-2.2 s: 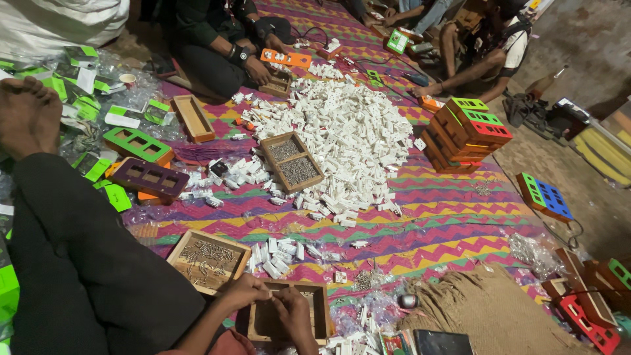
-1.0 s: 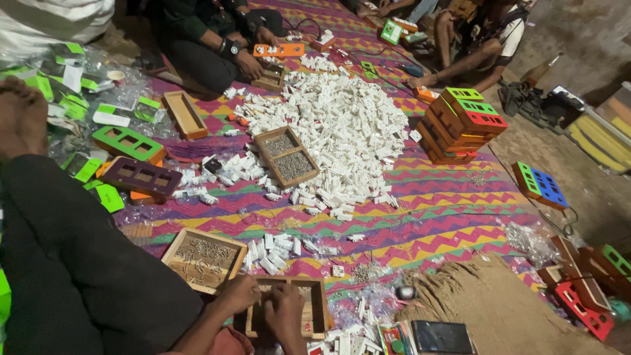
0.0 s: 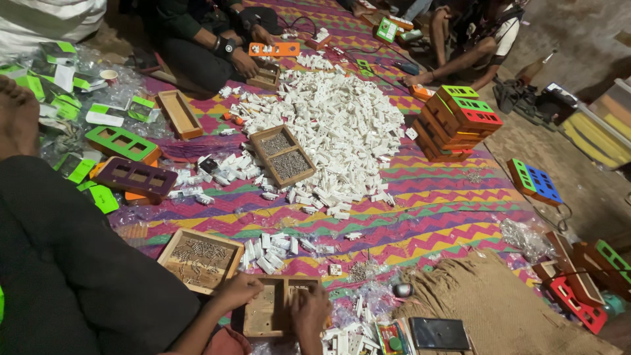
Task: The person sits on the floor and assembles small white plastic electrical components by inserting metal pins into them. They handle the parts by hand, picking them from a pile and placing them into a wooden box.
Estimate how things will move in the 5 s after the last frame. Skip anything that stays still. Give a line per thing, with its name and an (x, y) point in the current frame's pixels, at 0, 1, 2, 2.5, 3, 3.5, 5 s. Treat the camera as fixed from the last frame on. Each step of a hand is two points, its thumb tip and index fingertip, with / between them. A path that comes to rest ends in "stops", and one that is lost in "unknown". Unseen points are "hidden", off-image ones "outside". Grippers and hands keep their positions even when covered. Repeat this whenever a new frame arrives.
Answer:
left hand: (260, 289)/(259, 293) (258, 290)/(267, 283) (256, 287)/(263, 285) (261, 290)/(263, 294) (263, 286)/(265, 291) (264, 294)/(261, 299) (260, 296)/(258, 297)
right hand: (294, 294)/(297, 292) (257, 295)/(262, 288) (256, 296)/(261, 291) (270, 284)/(270, 286) (265, 290)/(266, 283) (269, 299)/(271, 293) (265, 301)/(267, 297)

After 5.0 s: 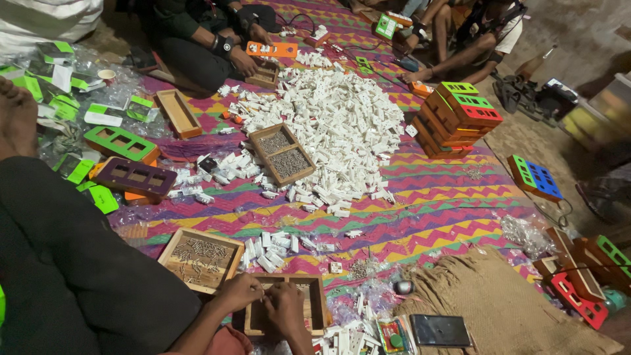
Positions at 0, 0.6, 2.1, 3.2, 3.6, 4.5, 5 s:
left hand: (260, 294)/(259, 295) (262, 295)/(260, 294) (254, 284)/(263, 279) (262, 283)/(265, 285) (268, 285)/(266, 290) (260, 290)/(259, 290) (259, 288)/(258, 287)
right hand: (265, 299)/(268, 295) (269, 297)/(272, 292) (250, 300)/(251, 291) (259, 293)/(263, 286) (267, 289)/(270, 285) (265, 301)/(266, 293) (261, 302)/(263, 291)

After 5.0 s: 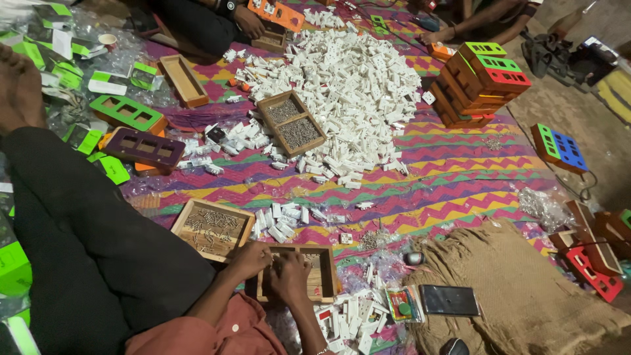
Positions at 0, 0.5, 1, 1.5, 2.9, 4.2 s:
right hand: (273, 269)/(274, 259) (289, 261)/(293, 257) (279, 259)/(283, 254) (271, 263)/(273, 257) (276, 265)/(278, 260) (273, 264)/(272, 259)

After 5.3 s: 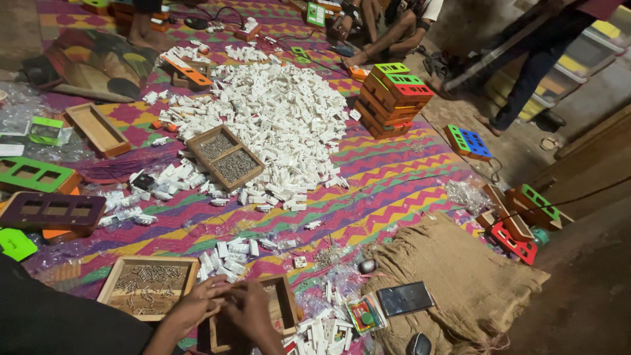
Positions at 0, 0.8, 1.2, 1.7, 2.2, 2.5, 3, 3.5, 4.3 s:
left hand: (217, 305)/(225, 280) (217, 299)/(226, 278) (227, 295)/(229, 301) (231, 295)/(227, 305) (230, 295)/(228, 307) (227, 295)/(230, 305) (227, 291)/(228, 304) (230, 303)/(233, 308) (182, 296)/(178, 284)
right hand: (227, 305)/(229, 293) (221, 303)/(224, 300) (235, 294)/(237, 292) (232, 294)/(238, 296) (231, 295)/(235, 297) (230, 299)/(232, 298) (241, 296)/(241, 293) (255, 301)/(254, 294) (279, 292)/(277, 286)

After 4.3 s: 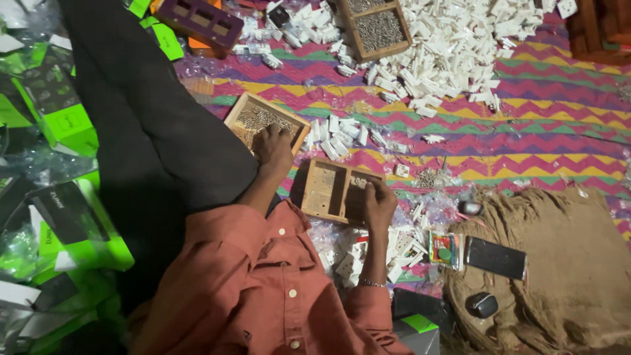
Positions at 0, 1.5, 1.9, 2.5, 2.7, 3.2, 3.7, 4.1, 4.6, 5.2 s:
bunch of small metal screws: hidden hidden hidden (280, 131) (304, 146) (330, 167) (330, 171) (327, 171) (322, 170) hidden
left hand: (286, 147)/(286, 135) outside (245, 75)/(243, 74) (291, 128)/(288, 123) (309, 139)/(310, 134) (330, 165)/(335, 163) (333, 167)/(335, 169) (332, 171)/(329, 173) (326, 173)/(325, 176) (323, 169)/(323, 170)
right hand: (370, 184)/(369, 178) (351, 179)/(349, 174) (350, 178)/(348, 174) (344, 175)/(343, 170) (338, 171)/(339, 163) (337, 172)/(341, 162) (341, 170)/(342, 170) (336, 178)/(338, 171) stops

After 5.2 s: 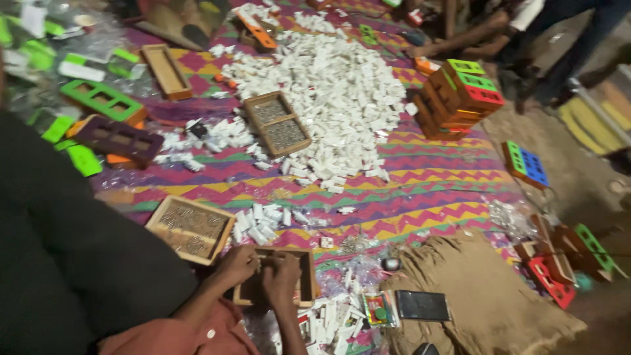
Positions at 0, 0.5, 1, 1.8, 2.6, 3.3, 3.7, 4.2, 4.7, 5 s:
left hand: (254, 260)/(254, 261) (251, 262)/(250, 265) (254, 260)/(258, 261) (256, 256)/(261, 260) (263, 256)/(266, 260) (254, 265)/(253, 267) stops
right hand: (267, 267)/(266, 262) (261, 270)/(261, 264) (284, 266)/(288, 263) (255, 265)/(259, 259) (263, 251)/(270, 249) (262, 268)/(264, 269) (261, 275)/(261, 270) stops

